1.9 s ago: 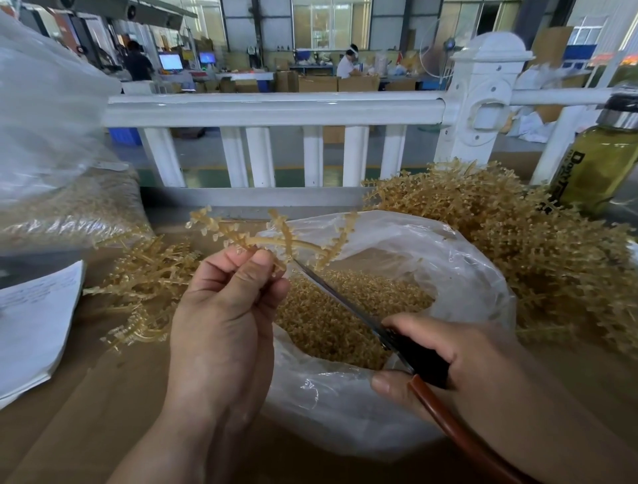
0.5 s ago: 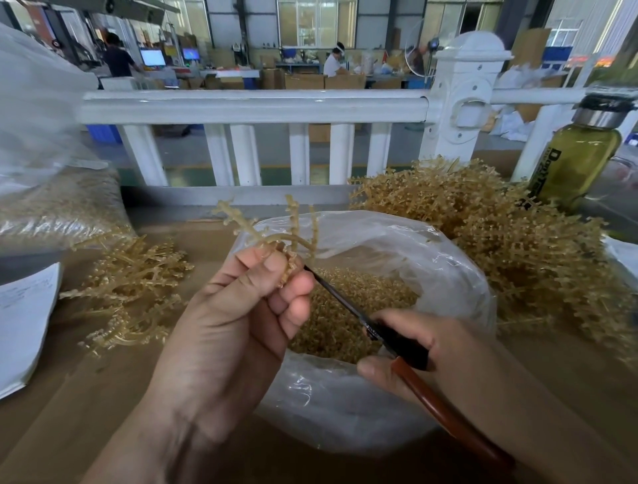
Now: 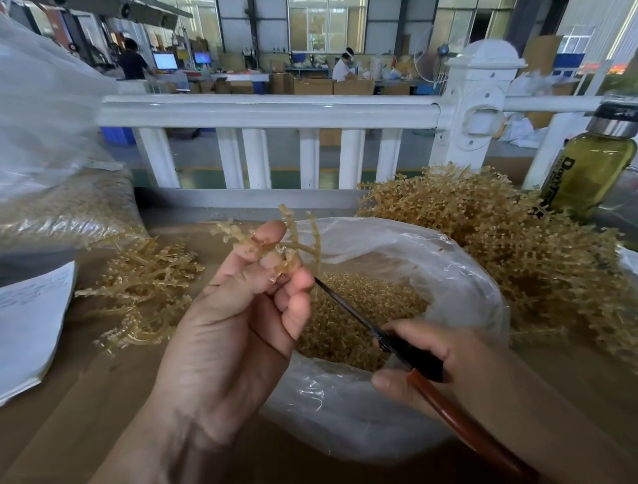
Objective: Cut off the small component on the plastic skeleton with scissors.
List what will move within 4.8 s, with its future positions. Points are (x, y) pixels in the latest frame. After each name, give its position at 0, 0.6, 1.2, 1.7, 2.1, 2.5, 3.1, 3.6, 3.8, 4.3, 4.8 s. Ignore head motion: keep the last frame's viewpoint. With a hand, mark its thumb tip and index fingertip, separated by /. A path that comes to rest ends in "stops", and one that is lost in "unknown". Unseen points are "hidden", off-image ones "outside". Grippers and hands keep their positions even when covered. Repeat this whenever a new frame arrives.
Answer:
amber branched plastic skeleton: (280, 242) (268, 222) (277, 223) (283, 230) (288, 230) (289, 231) (286, 231) (286, 232) (290, 239) (295, 232) (301, 234)
left hand: (296, 277)/(288, 222) (273, 253)/(259, 216) (274, 258)/(262, 217) (275, 256)/(266, 229) (275, 256)/(268, 225) (275, 259)/(269, 231) (272, 261)/(265, 228) (275, 262)/(265, 245) (279, 268)/(265, 262) (288, 269)/(271, 262) (293, 266)/(282, 261)
right hand: (377, 382)/(372, 334) (387, 387)/(368, 334) (376, 391)/(368, 339) (381, 390)/(362, 338) (379, 390)/(366, 339) (378, 388)/(368, 341) (368, 389)/(375, 347) (378, 382)/(377, 330) (374, 384)/(379, 312) (374, 381)/(375, 326) (382, 382)/(383, 325)

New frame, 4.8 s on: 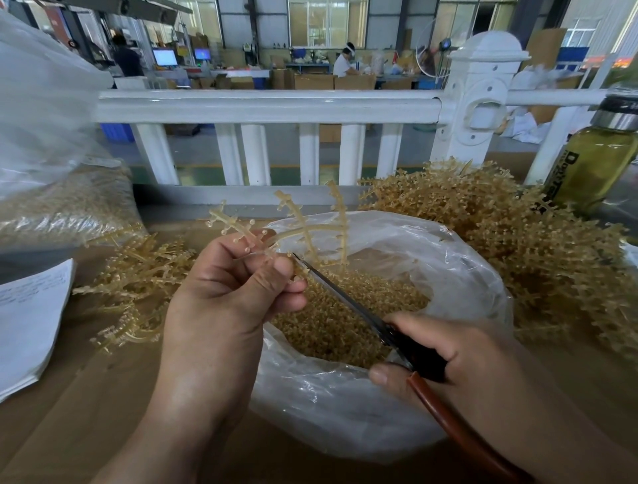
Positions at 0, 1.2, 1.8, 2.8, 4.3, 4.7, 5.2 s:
amber branched plastic skeleton: (298, 230) (297, 232) (307, 238) (313, 247) (326, 250) stops
left hand: (290, 262)/(279, 258) (283, 268)/(276, 271) (293, 270)/(294, 280) (305, 283)/(292, 282) (299, 263)/(304, 287) (295, 267)/(302, 289) (294, 270)/(301, 290)
right hand: (380, 380)/(382, 322) (378, 379)/(376, 328) (381, 378)/(381, 339) (388, 375)/(397, 340) (386, 373)/(385, 325) (384, 373)/(391, 342) (378, 371)/(398, 348)

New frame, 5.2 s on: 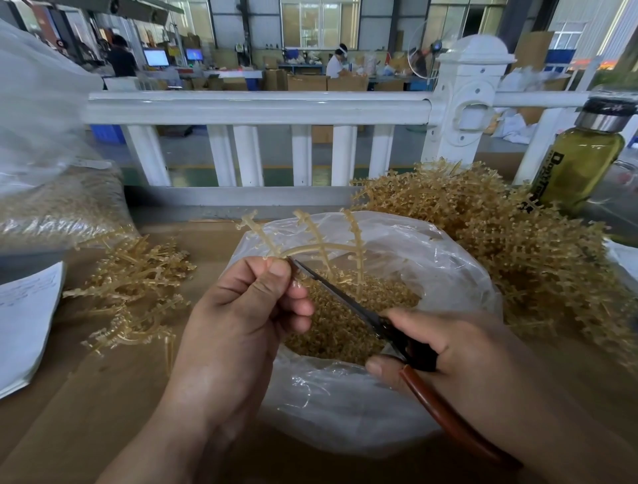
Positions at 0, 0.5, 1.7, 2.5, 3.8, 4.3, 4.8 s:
amber branched plastic skeleton: (317, 247) (316, 251) (301, 268) (316, 267) (309, 272) (303, 298) (308, 282)
left hand: (287, 268)/(294, 288) (291, 267)/(287, 266) (273, 258)/(288, 271) (281, 266)/(293, 281) (278, 271)/(295, 280) (267, 256)/(285, 275) (275, 261)/(286, 276)
right hand: (370, 366)/(390, 344) (372, 367)/(385, 337) (371, 374)/(367, 329) (374, 374)/(371, 318) (365, 371)/(366, 331) (367, 373)/(374, 338) (369, 366)/(390, 348)

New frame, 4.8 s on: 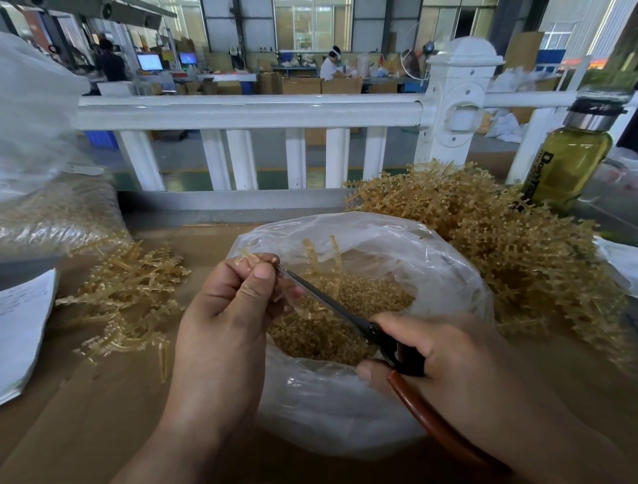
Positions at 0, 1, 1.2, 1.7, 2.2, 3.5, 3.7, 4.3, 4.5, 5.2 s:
amber branched plastic skeleton: (299, 286) (310, 291) (309, 291) (307, 294) (311, 295) (299, 313) (297, 315) (293, 323) stops
left hand: (266, 267)/(277, 281) (277, 269)/(290, 283) (278, 270)/(290, 281) (274, 269)/(290, 283) (280, 271)/(293, 289) (275, 270)/(284, 279) (278, 267)/(287, 281) (274, 271)/(288, 282) stops
right hand: (360, 369)/(381, 350) (365, 370)/(370, 337) (365, 370)/(372, 338) (358, 368)/(366, 330) (360, 369)/(373, 338) (355, 375)/(362, 321) (353, 377)/(355, 311) (354, 372)/(359, 313) (352, 373)/(359, 322) (343, 367)/(356, 335)

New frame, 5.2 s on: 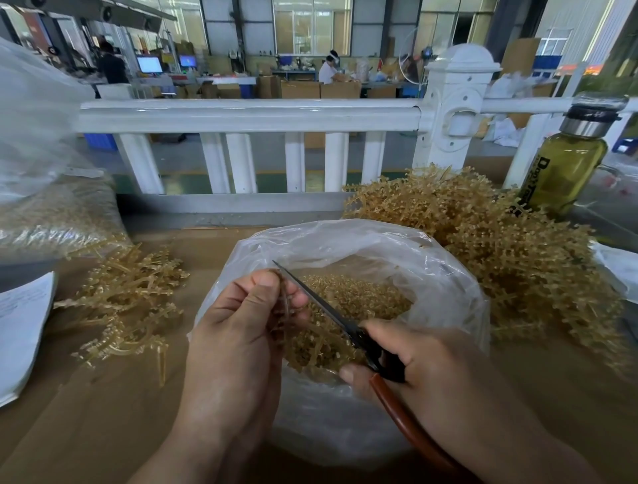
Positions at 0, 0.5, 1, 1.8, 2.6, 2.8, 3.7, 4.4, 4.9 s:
red-handled scissors: (363, 340) (415, 288) (412, 302) (428, 293) (427, 286) (427, 284) (410, 311) (466, 285) (422, 298)
amber branched plastic skeleton: (294, 331) (314, 341) (337, 353) (353, 337) (345, 321) (343, 317) (311, 356) (354, 291) (294, 295)
right hand: (341, 372)/(355, 340) (379, 316)/(379, 283) (363, 347)/(370, 288) (389, 311)/(382, 283) unknown

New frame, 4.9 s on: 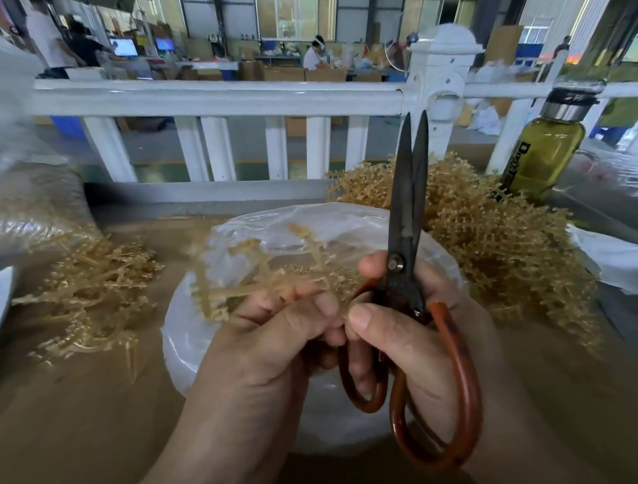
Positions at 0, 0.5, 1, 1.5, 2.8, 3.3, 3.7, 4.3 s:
red-handled scissors: (402, 281) (387, 291) (349, 327) (353, 329) (348, 326) stops
amber branched plastic skeleton: (267, 281) (184, 251) (153, 250) (173, 255) (183, 258) stops
right hand: (351, 313)/(359, 266) (353, 332)/(349, 276) (310, 383)/(324, 292) (311, 381)/(333, 284) (328, 383)/(336, 318) (321, 374)/(342, 324) (322, 369)/(344, 332) (323, 371)/(345, 334)

